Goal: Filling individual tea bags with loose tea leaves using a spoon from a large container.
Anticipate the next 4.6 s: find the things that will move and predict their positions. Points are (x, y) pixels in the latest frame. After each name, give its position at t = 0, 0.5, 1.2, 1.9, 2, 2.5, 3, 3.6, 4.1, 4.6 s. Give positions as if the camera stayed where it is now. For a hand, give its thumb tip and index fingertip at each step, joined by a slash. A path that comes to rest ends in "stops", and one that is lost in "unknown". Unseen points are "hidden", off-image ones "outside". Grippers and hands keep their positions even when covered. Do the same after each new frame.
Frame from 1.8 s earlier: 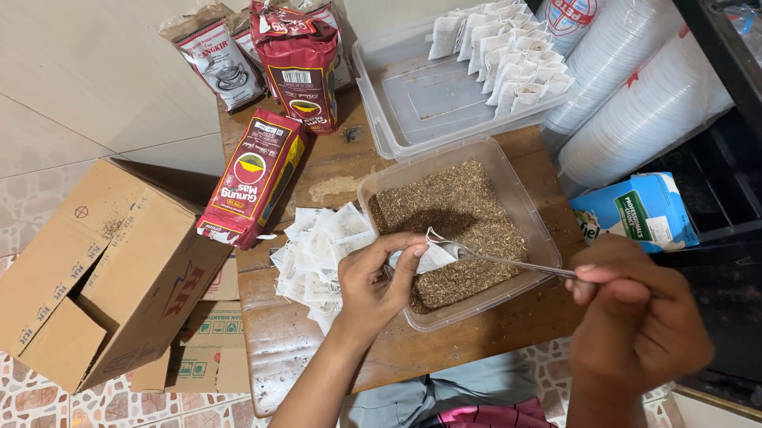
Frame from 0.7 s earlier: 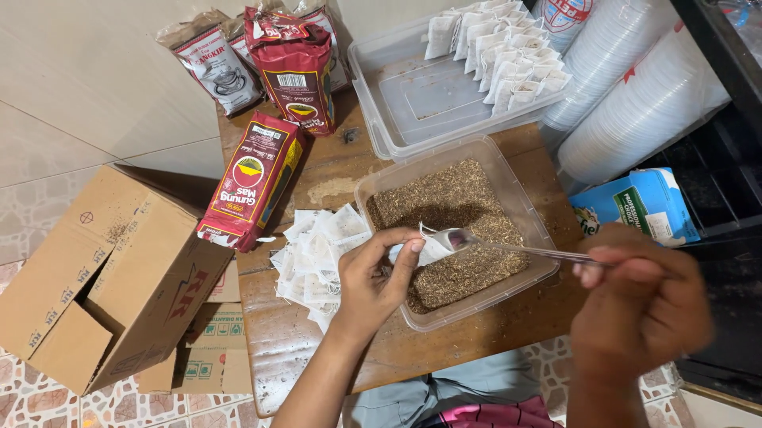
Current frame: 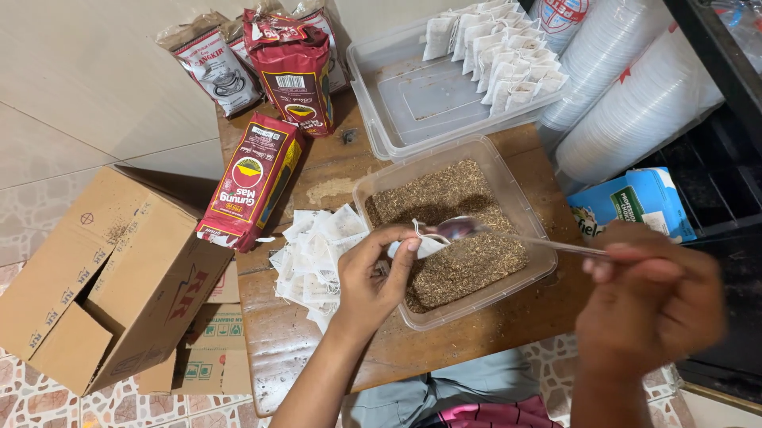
long metal spoon: (533, 241) (518, 251) (503, 255) stops
white drawstring tea bag: (423, 245) (416, 245) (440, 259) (446, 255) (456, 260) (445, 249) (442, 247) (445, 250) (448, 255) (435, 253)
left hand: (417, 246)/(419, 232) (398, 242)/(399, 233) (423, 259)/(424, 248) (432, 255)/(432, 249) (434, 256)/(434, 250) (427, 252)/(426, 244) (426, 250)/(424, 239) (431, 253)/(432, 245) (436, 256)/(431, 249) (454, 280)/(437, 239)
right hand: (653, 270)/(622, 254) (567, 238)/(564, 235) (462, 256)/(462, 254) (469, 255)/(469, 255) (481, 250)/(473, 250) (496, 261)/(529, 172) (480, 267)/(522, 179) (461, 257)/(466, 217) (458, 253)/(453, 246) (457, 250)/(458, 248)

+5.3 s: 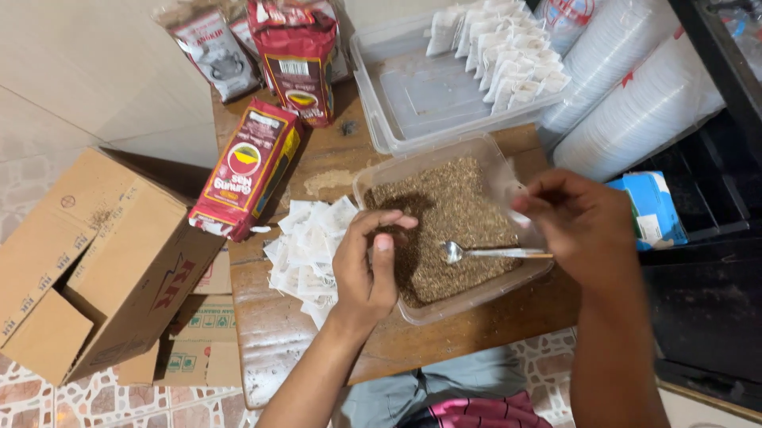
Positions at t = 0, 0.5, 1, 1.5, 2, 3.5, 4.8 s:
white drawstring tea bag: (505, 196) (498, 212) (512, 208) (539, 216) (551, 225) (454, 254) (427, 249)
left hand: (386, 239)/(399, 216) (382, 239)/(397, 218) (381, 239)/(394, 217) (379, 239)/(393, 219) (381, 240)/(395, 220) (470, 316)/(432, 218) (437, 255)/(433, 227)
right hand: (515, 202)/(525, 200) (521, 198)/(533, 199) (535, 195)/(549, 195) (531, 205)/(542, 193) (540, 216)/(552, 204) (477, 255)/(485, 249) (476, 251)/(486, 237)

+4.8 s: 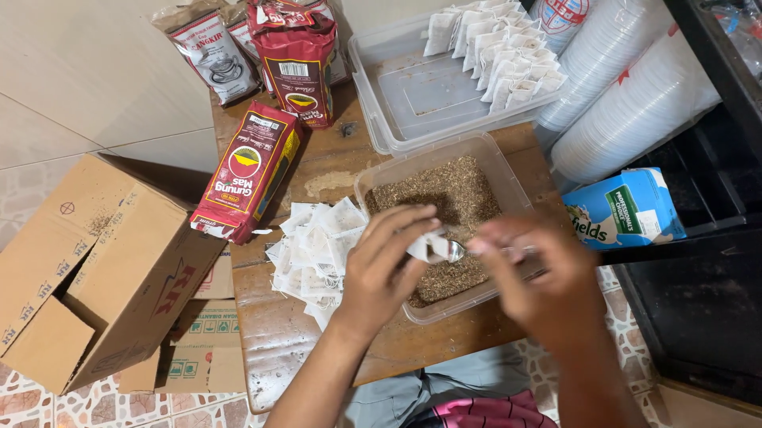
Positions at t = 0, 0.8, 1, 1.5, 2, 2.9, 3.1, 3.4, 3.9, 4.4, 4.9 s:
long metal spoon: (510, 251) (510, 238) (546, 231) (542, 223) (503, 242) (516, 247) (566, 237) (570, 229) (523, 239) (538, 226) (561, 237)
white drawstring tea bag: (429, 247) (408, 232) (415, 236) (420, 238) (417, 235) (399, 216) (413, 232) (426, 244) (429, 241) (410, 222) (421, 230)
left hand: (438, 253)/(434, 225) (422, 235)/(410, 200) (429, 243)/(415, 202) (436, 246)/(421, 197) (442, 249)/(418, 191) (419, 231)/(387, 178) (435, 249)/(402, 183) (447, 267)/(426, 194) (449, 265)/(426, 193) (429, 243)/(406, 184) (440, 258)/(410, 192)
right hand: (477, 248)/(487, 235) (545, 221)/(527, 226) (601, 204)/(580, 220) (628, 198)/(594, 218) (571, 270)/(544, 246) (560, 232)/(539, 236) (640, 221)/(619, 236) (664, 212)/(626, 231) (624, 271)/(588, 250) (575, 223)/(555, 222) (626, 219)/(605, 231)

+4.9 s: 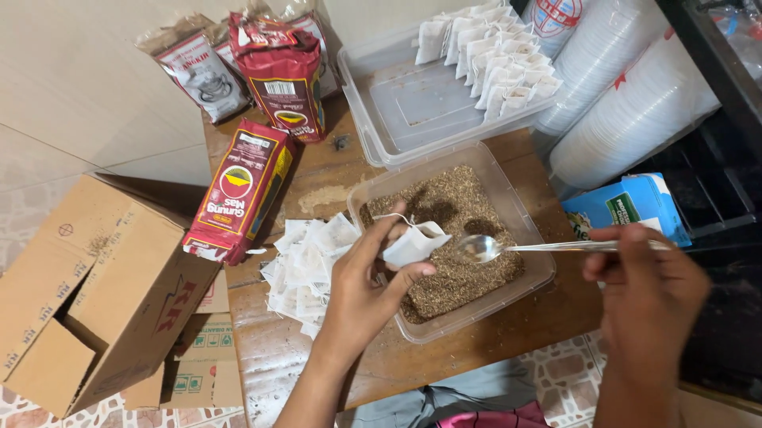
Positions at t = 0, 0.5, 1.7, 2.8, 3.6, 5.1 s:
long metal spoon: (560, 246) (535, 240) (584, 238) (541, 273) (527, 297) (572, 234)
white drawstring tea bag: (413, 245) (424, 251) (422, 246) (428, 261) (427, 262) (432, 253)
left hand: (433, 274)/(401, 206) (438, 282)/(422, 226) (427, 275)/(416, 218) (436, 272)/(441, 243) (437, 275)/(441, 246) (436, 276)/(432, 232)
right hand: (626, 227)/(604, 239) (641, 245)/(611, 244) (662, 228)/(643, 247) (674, 313)/(628, 289) (615, 361)/(587, 319) (671, 216)/(629, 234)

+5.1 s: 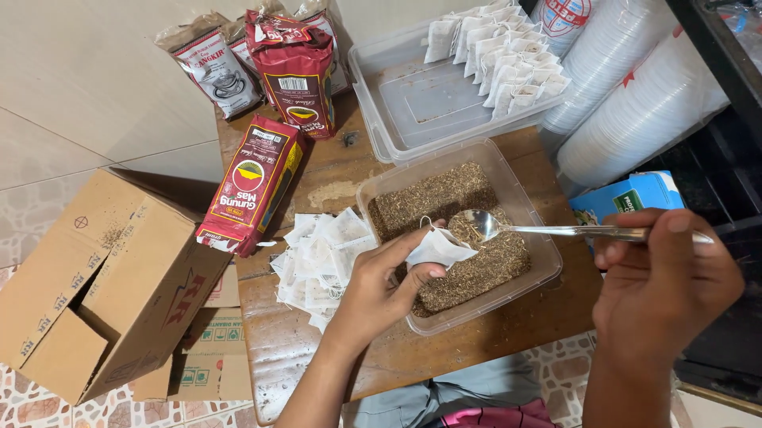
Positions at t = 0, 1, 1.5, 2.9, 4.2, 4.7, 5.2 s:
long metal spoon: (577, 231) (555, 264) (551, 286) (527, 298) (531, 291) (554, 241) (509, 253)
left hand: (442, 271)/(439, 227) (443, 269)/(448, 255) (442, 266)/(448, 252) (439, 264)/(445, 255) (440, 261)/(445, 247) (435, 261)/(440, 248) (438, 266)/(437, 238)
right hand: (676, 212)/(634, 231) (674, 303)/(620, 285) (644, 336)/(602, 311) (592, 362)/(559, 322) (600, 350)/(564, 312) (604, 218)/(574, 233) (568, 240)/(574, 242)

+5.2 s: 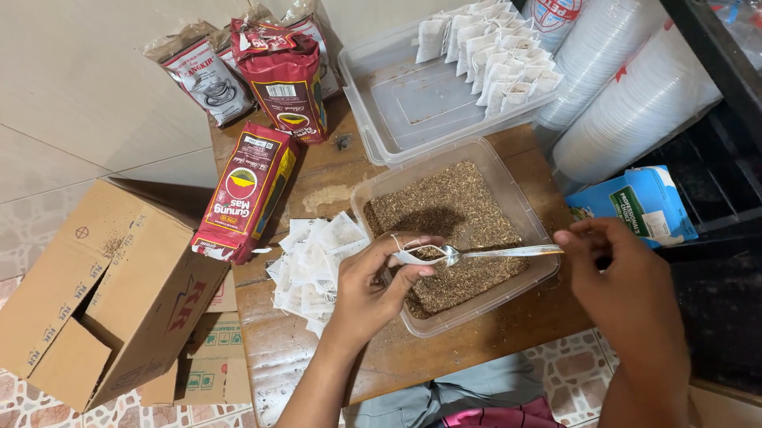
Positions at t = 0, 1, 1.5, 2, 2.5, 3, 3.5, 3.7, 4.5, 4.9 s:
white drawstring tea bag: (417, 256) (433, 263) (463, 287) (491, 263) (502, 216) (498, 237) (474, 245) (450, 269) (457, 37) (442, 49)
left hand: (430, 268)/(428, 240) (439, 280)/(436, 251) (410, 264)/(409, 231) (350, 245)/(371, 226) (354, 247)/(375, 229) (356, 248)/(378, 229) (400, 284)/(401, 225) (446, 298)/(440, 249) (363, 251)/(381, 231) (351, 255)/(371, 235)
right hand: (563, 237)/(570, 239) (453, 268)/(452, 258) (507, 295)/(508, 281) (514, 237)/(510, 233) (516, 226)/(516, 221) (523, 220)/(518, 221) (507, 249)/(498, 242) (476, 270)/(475, 268) (459, 20)/(454, 17) (467, 35)/(444, 35)

